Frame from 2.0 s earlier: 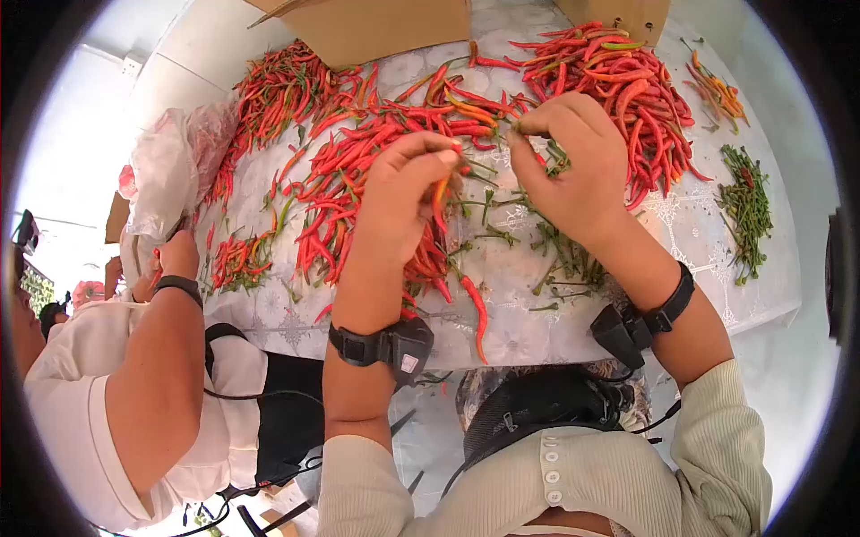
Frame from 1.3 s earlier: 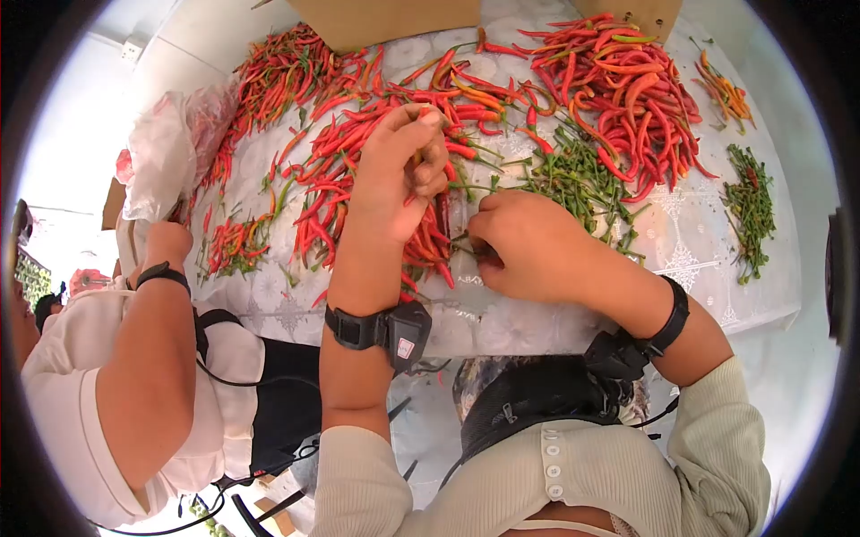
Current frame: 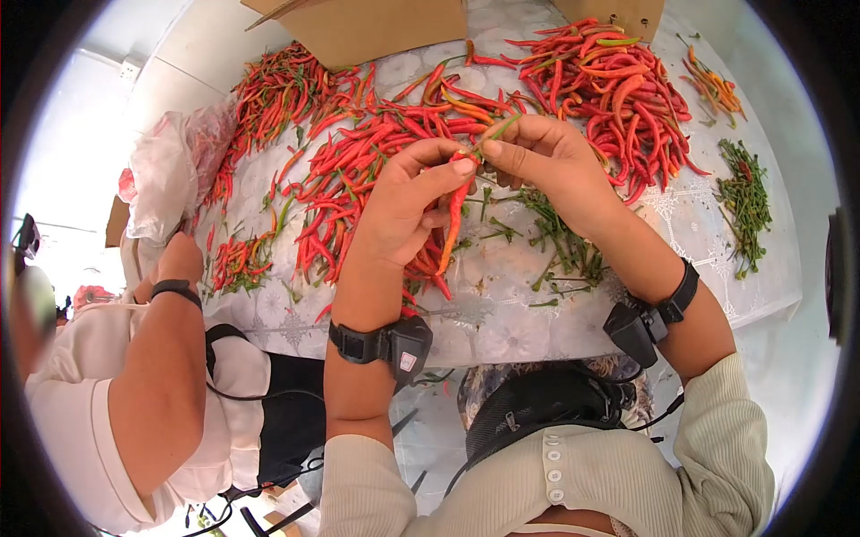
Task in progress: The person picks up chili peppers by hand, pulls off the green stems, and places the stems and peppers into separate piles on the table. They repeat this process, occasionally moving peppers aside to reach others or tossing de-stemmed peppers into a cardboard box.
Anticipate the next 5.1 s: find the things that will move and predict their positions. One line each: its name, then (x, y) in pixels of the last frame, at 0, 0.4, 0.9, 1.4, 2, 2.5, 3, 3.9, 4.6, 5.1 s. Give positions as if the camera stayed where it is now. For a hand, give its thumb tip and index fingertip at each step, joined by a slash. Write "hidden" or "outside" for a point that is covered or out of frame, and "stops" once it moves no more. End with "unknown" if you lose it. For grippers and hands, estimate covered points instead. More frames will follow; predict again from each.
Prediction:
slender red-orange chili pepper: hidden hidden hidden hidden hidden hidden (429, 158) (430, 161) (439, 171) (397, 140)
red chili pepper with orange tip: (454, 219) (446, 218) (445, 216) (446, 213) (379, 171) (385, 202) (441, 184) (439, 166) (449, 170) (432, 189)
curved orange chili pepper: hidden hidden hidden hidden (425, 207) (468, 198) (459, 184) (444, 208) (457, 209) (425, 174)
left hand: (466, 164)/(467, 154) (464, 165)/(460, 154) (466, 163)/(464, 153) (459, 159)/(458, 151) (351, 123)/(371, 109) (386, 128)/(393, 130) (469, 163)/(464, 146) (465, 174)/(466, 152) (476, 184)/(475, 161) (412, 133)/(428, 128)
right hand: (489, 149)/(481, 150) (482, 156)/(485, 160) (490, 163)/(494, 154) (502, 152)/(508, 143) (480, 219)/(469, 204) (484, 167)/(489, 147) (494, 141)/(504, 123) (485, 149)/(482, 153) (489, 141)/(482, 164) (483, 161)/(492, 180)

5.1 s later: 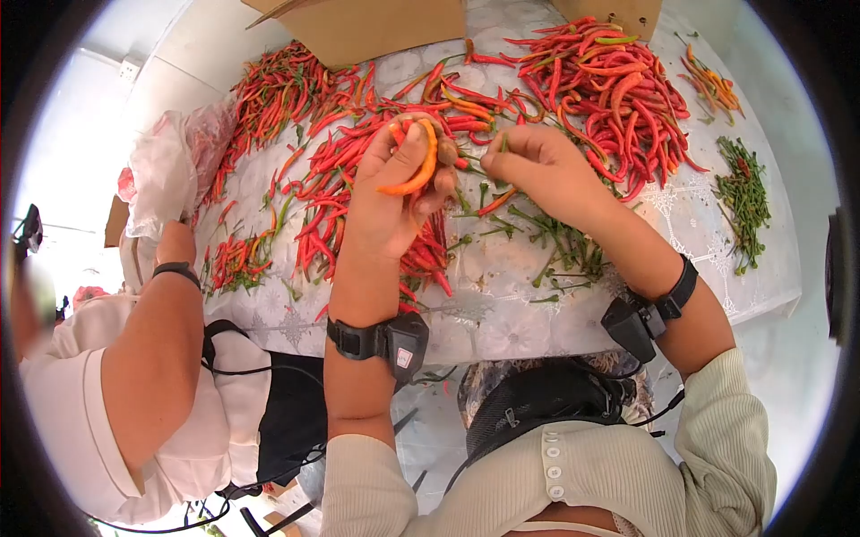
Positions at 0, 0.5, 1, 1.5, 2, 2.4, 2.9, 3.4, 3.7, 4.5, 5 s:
slender red-orange chili pepper: (398, 136) (390, 143) (395, 144) (426, 166) (428, 167) (430, 168) (428, 167) hidden hidden hidden hidden
red chili pepper with orange tip: (432, 184) (417, 202) (405, 140) (438, 165) (438, 163) (441, 164) (437, 162) hidden hidden hidden hidden
curved orange chili pepper: (426, 169) (409, 164) (418, 166) (453, 159) (453, 158) (456, 157) (451, 157) (431, 171) (480, 83) hidden hidden
small orange-red chili pepper: (496, 204) (495, 185) (494, 166) (473, 179) (466, 201) (465, 201) (463, 203) hidden hidden hidden hidden
left hand: (413, 128)/(429, 124) (408, 135)/(419, 117) (420, 136)/(425, 121) (485, 171)/(470, 152) (475, 164)/(471, 162) (474, 166)/(471, 161) (471, 163)/(471, 160) (434, 134)/(442, 137) (518, 88)/(507, 81) (604, 6)/outside (304, 201)/(293, 192)
right hand: (483, 156)/(492, 176) (493, 217)/(490, 204) (490, 150)/(486, 134) (489, 146)/(482, 147) (486, 150)/(483, 154) (485, 161)/(492, 157) (503, 153)/(508, 140) (496, 214)/(500, 191) (496, 207)/(497, 192) (505, 209)/(494, 192) (512, 194)/(505, 189)

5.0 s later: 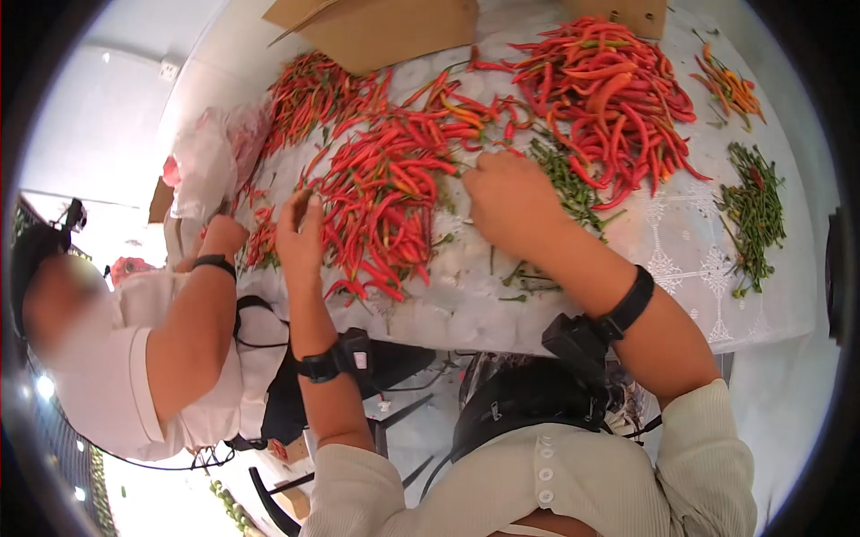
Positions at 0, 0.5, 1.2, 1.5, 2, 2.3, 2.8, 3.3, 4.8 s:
pile of red chili peppers with stems: (383, 195) (390, 174) (366, 177) (380, 164) (422, 152) (448, 150) (443, 157) (453, 168) (432, 142)
left hand: (314, 200)/(308, 192) (384, 194)/(359, 182) (333, 193)/(328, 176) (310, 171)/(305, 170) (380, 129)/(371, 127) (416, 130)/(401, 122) (345, 133)/(348, 131) (356, 137)/(350, 131) (451, 175)/(439, 157)
right hand: (486, 199)/(480, 195) (464, 198)/(439, 176) (404, 274)/(377, 245) (442, 230)/(428, 219) (485, 180)/(478, 159) (498, 170)/(495, 148) (495, 116)/(498, 94) (448, 107)/(447, 91) (455, 152)/(455, 151)

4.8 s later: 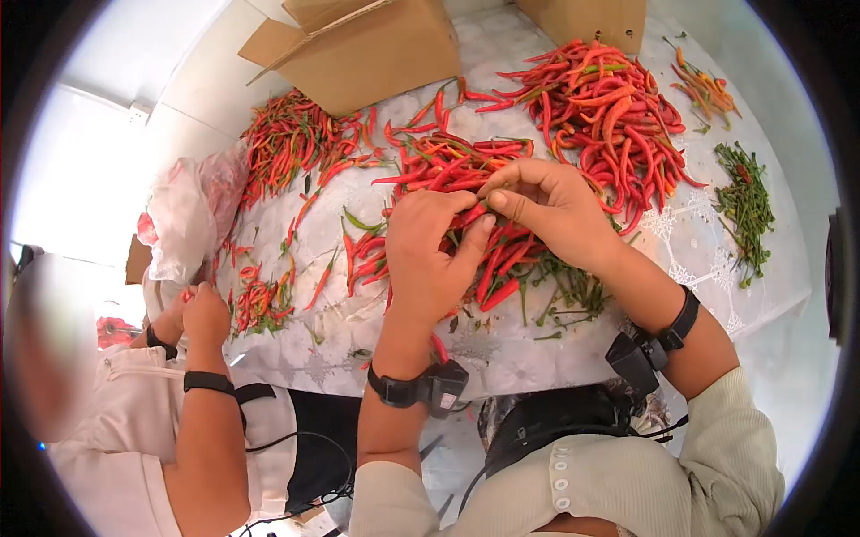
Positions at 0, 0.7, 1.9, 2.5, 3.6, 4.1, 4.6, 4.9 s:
red chili pepper: (466, 217) (460, 218) (459, 217) (459, 219) (406, 207) (395, 199) (441, 211) (450, 218)
red chili pepper: hidden hidden hidden hidden hidden (529, 210) (470, 218) (463, 225)
left hand: (486, 220)/(472, 201) (476, 220)/(467, 204) (479, 217)/(467, 200) (478, 215)/(465, 199) (424, 190)/(425, 183) (408, 188)/(417, 192) (462, 206)/(471, 202) (472, 215)/(471, 203)
right hand: (493, 196)/(487, 194) (493, 208)/(496, 200) (497, 208)/(510, 201) (498, 209)/(510, 202) (533, 187)/(533, 177) (500, 213)/(498, 199) (487, 205)/(484, 199) (488, 201)/(485, 202)

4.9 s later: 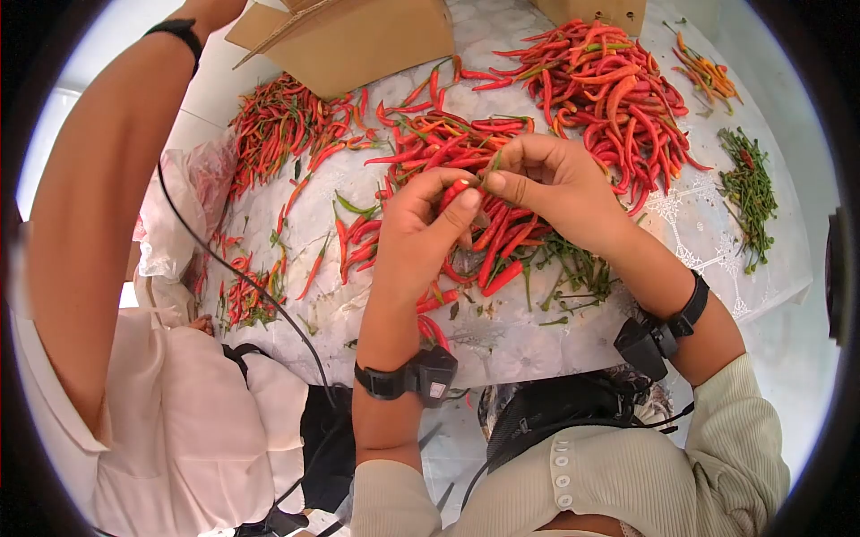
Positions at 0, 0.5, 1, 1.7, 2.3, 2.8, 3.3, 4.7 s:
red chili pepper: (450, 196) (450, 198) (451, 200) (384, 175) (355, 183) (399, 191) (422, 196) (441, 203)
red chili pepper: (465, 204) (462, 205) (463, 204) (399, 206) (405, 196) (411, 188) hidden (456, 200)
brownish orange chili pepper: hidden hidden hidden (503, 146) (479, 166) (461, 165) (456, 243) (454, 254)
left hand: (475, 193)/(472, 181) (477, 200)/(472, 188) (478, 201)/(475, 196) (390, 168)/(396, 165) (368, 164)/(382, 169) (438, 173)/(432, 163) (441, 185)/(455, 177) (475, 196)/(481, 189)
right hand: (493, 177)/(488, 179) (491, 185)/(487, 180) (501, 197)/(511, 184) (537, 165)/(529, 145) (508, 172)/(506, 154) (497, 171)/(495, 163) (490, 174)/(481, 182) (502, 192)/(506, 181)

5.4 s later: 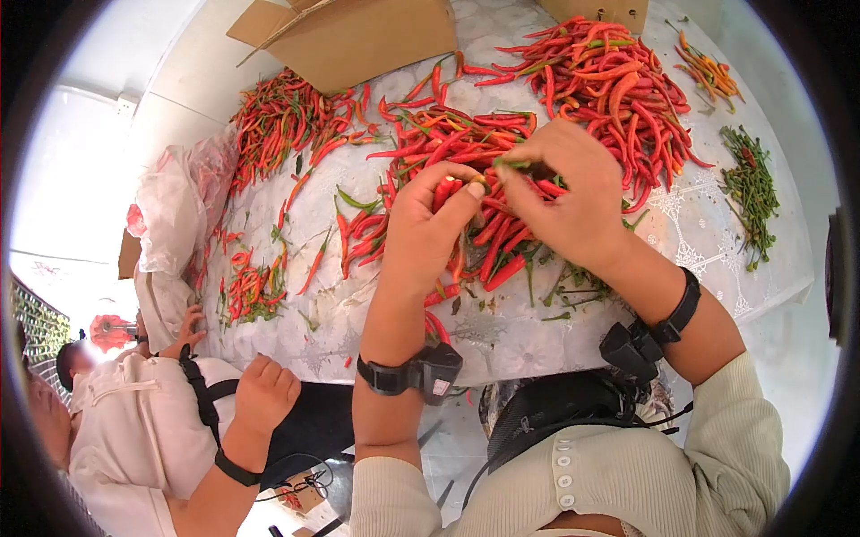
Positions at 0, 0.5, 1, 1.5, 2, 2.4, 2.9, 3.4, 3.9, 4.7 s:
red chili pepper: (442, 193) (377, 168) (374, 186) (414, 192) (430, 196) (427, 198) (427, 204) (408, 195) (399, 191) (377, 182)
brownish orange chili pepper: (460, 242) (415, 195) (389, 178) (428, 188) (444, 192) (444, 193) (443, 201) (419, 186) (418, 186) (391, 185)
red chili pepper: hidden hidden (492, 171) (464, 197) (474, 215) (476, 212) (477, 217) (448, 222) hidden hidden
thick red chili pepper: hidden hidden hidden hidden hidden hidden hidden hidden (490, 204) (415, 119)
left hand: (473, 184)/(478, 178) (389, 159)/(407, 151) (418, 171)/(411, 162) (460, 180)/(453, 166) (475, 192)/(472, 183) (474, 195)/(471, 181) (475, 202)/(473, 186) (450, 189)/(451, 175) (446, 179)/(428, 178) (424, 166)/(411, 158)
right hand: (511, 175)/(520, 162) (520, 160)/(527, 145) (506, 173)/(510, 162) (488, 189)/(484, 182) (495, 176)/(496, 175) (489, 185)/(494, 185) (497, 182)/(485, 195) (522, 145)/(514, 152) (522, 172)/(514, 156) (483, 193)/(485, 167)

